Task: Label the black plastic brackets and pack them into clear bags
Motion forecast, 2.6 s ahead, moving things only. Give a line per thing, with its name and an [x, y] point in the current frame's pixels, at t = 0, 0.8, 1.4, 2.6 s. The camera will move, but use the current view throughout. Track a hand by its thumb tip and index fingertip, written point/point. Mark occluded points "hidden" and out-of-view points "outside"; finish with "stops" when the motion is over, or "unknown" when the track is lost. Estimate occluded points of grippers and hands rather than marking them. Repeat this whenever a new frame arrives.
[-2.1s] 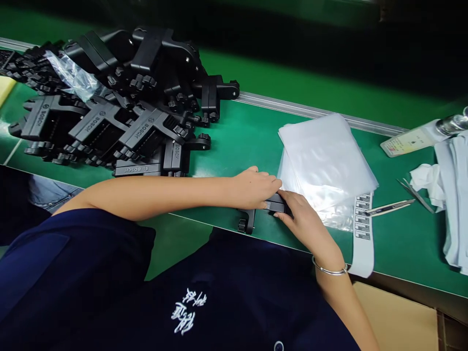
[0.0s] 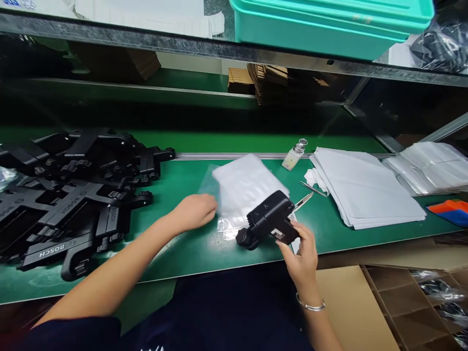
black plastic bracket: [269, 220] [242, 223] [243, 227] [235, 247]
clear plastic bag: [223, 193] [198, 199] [199, 210] [199, 200]
left hand: [216, 210]/[213, 216] [211, 243]/[219, 222] [212, 245]/[221, 225] [214, 214]/[221, 212]
right hand: [280, 238]/[289, 226] [258, 237]/[262, 219] [260, 242]/[264, 223] [248, 253]/[252, 234]

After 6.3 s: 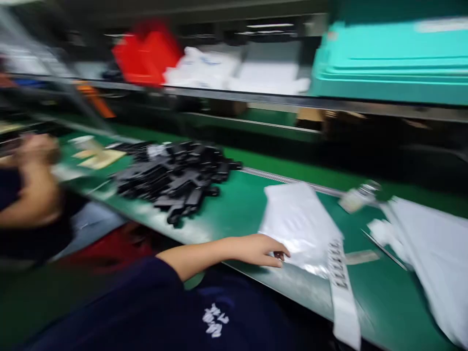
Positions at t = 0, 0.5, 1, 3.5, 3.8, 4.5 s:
black plastic bracket: [135, 174] [133, 177] hidden [228, 207] stops
crumpled white wiping cloth: [388, 235] [388, 235] [388, 235] hidden [286, 201] [227, 224]
left hand: [281, 269]/[289, 261] [157, 162]/[151, 159] unknown

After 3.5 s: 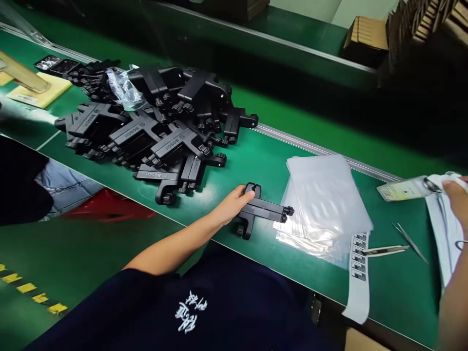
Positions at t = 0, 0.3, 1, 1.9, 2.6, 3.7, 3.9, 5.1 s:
black plastic bracket: [260, 209] [258, 209] [255, 209] [255, 212] [258, 208] [299, 242] [309, 243] [325, 266]
crumpled white wiping cloth: hidden [342, 202] [249, 212] [261, 219] [246, 215] [433, 275] stops
left hand: [258, 191]/[255, 194] [253, 188]/[253, 195] [251, 192]/[251, 198] [252, 193]/[251, 198] [252, 194]/[250, 200] [282, 206]/[286, 201] [297, 235]/[295, 200] [304, 274]/[316, 233]

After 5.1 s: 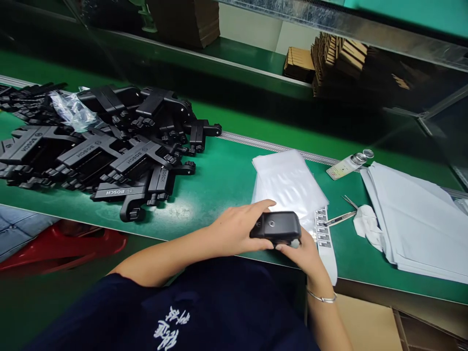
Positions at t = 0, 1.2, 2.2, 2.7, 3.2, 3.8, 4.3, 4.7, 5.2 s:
black plastic bracket: [278, 227] [260, 223] [263, 231] [252, 226] [252, 227] [252, 224] [257, 215] [247, 201] [269, 216]
left hand: [269, 243]/[274, 208] [245, 218]/[247, 201] [239, 240]/[246, 217] [239, 227]/[239, 204] [246, 239]/[243, 211] [237, 207]/[243, 202] [239, 194]/[247, 196] [222, 175]/[235, 187] [258, 217]/[264, 186]
right hand: [274, 244]/[278, 222] [298, 242]/[300, 223] [281, 243]/[294, 219] [292, 236]/[286, 232] [293, 225]/[283, 227] [285, 228]/[281, 221] [283, 219]/[281, 225] [245, 231]/[254, 242] [289, 211]/[276, 206]

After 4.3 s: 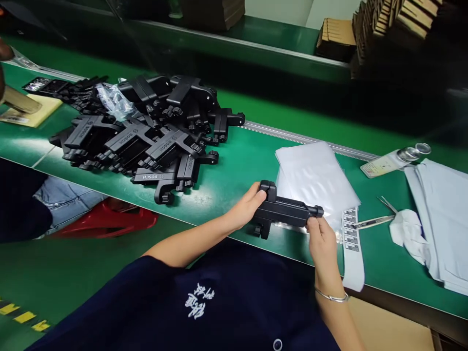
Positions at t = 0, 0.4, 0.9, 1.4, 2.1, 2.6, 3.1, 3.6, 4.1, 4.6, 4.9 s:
black plastic bracket: [282, 211] [271, 195] [295, 213] [294, 222] [281, 213] [259, 212] [255, 193] [255, 193] [255, 193] [255, 189] [251, 200]
white strip of labels: [352, 247] [352, 247] [352, 247] [352, 247] [352, 247] [352, 247] [346, 251] [350, 256] [349, 257] [357, 225] [358, 236]
small printed label: hidden hidden hidden hidden hidden hidden hidden hidden [360, 267] [359, 230] [309, 210]
left hand: [266, 188]/[271, 189] [247, 166]/[260, 179] [287, 213]/[292, 181] [289, 205]/[296, 189] [258, 196]/[269, 201] [265, 181]/[277, 190] [258, 186]/[254, 168] [360, 271]/[354, 261] [357, 270]/[357, 262] [277, 192]/[283, 182] [240, 188]/[248, 178]
right hand: [310, 217]/[305, 223] [268, 225]/[276, 237] [317, 210]/[302, 203] unknown

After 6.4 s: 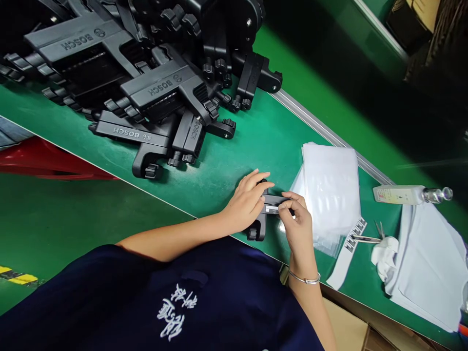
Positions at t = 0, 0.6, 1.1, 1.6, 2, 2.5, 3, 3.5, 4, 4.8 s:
black plastic bracket: [266, 207] [267, 207] [270, 207] [262, 205] [358, 264] [373, 290] [384, 279] [397, 275] [294, 257] [289, 234]
clear plastic bag: hidden hidden hidden hidden [330, 204] [327, 217] [277, 204] [263, 194] [269, 188] [272, 201]
small printed label: [271, 210] [270, 209] [274, 210] [266, 208] hidden hidden hidden hidden [296, 259] [293, 229]
right hand: [281, 205]/[279, 213] [278, 206]/[277, 211] [283, 217]/[284, 195] [276, 220]/[279, 197] [333, 269]/[352, 265] [350, 290]/[376, 296] [360, 285]/[364, 268] [381, 287]/[354, 257] [306, 275]/[311, 256] [300, 247]/[296, 230]

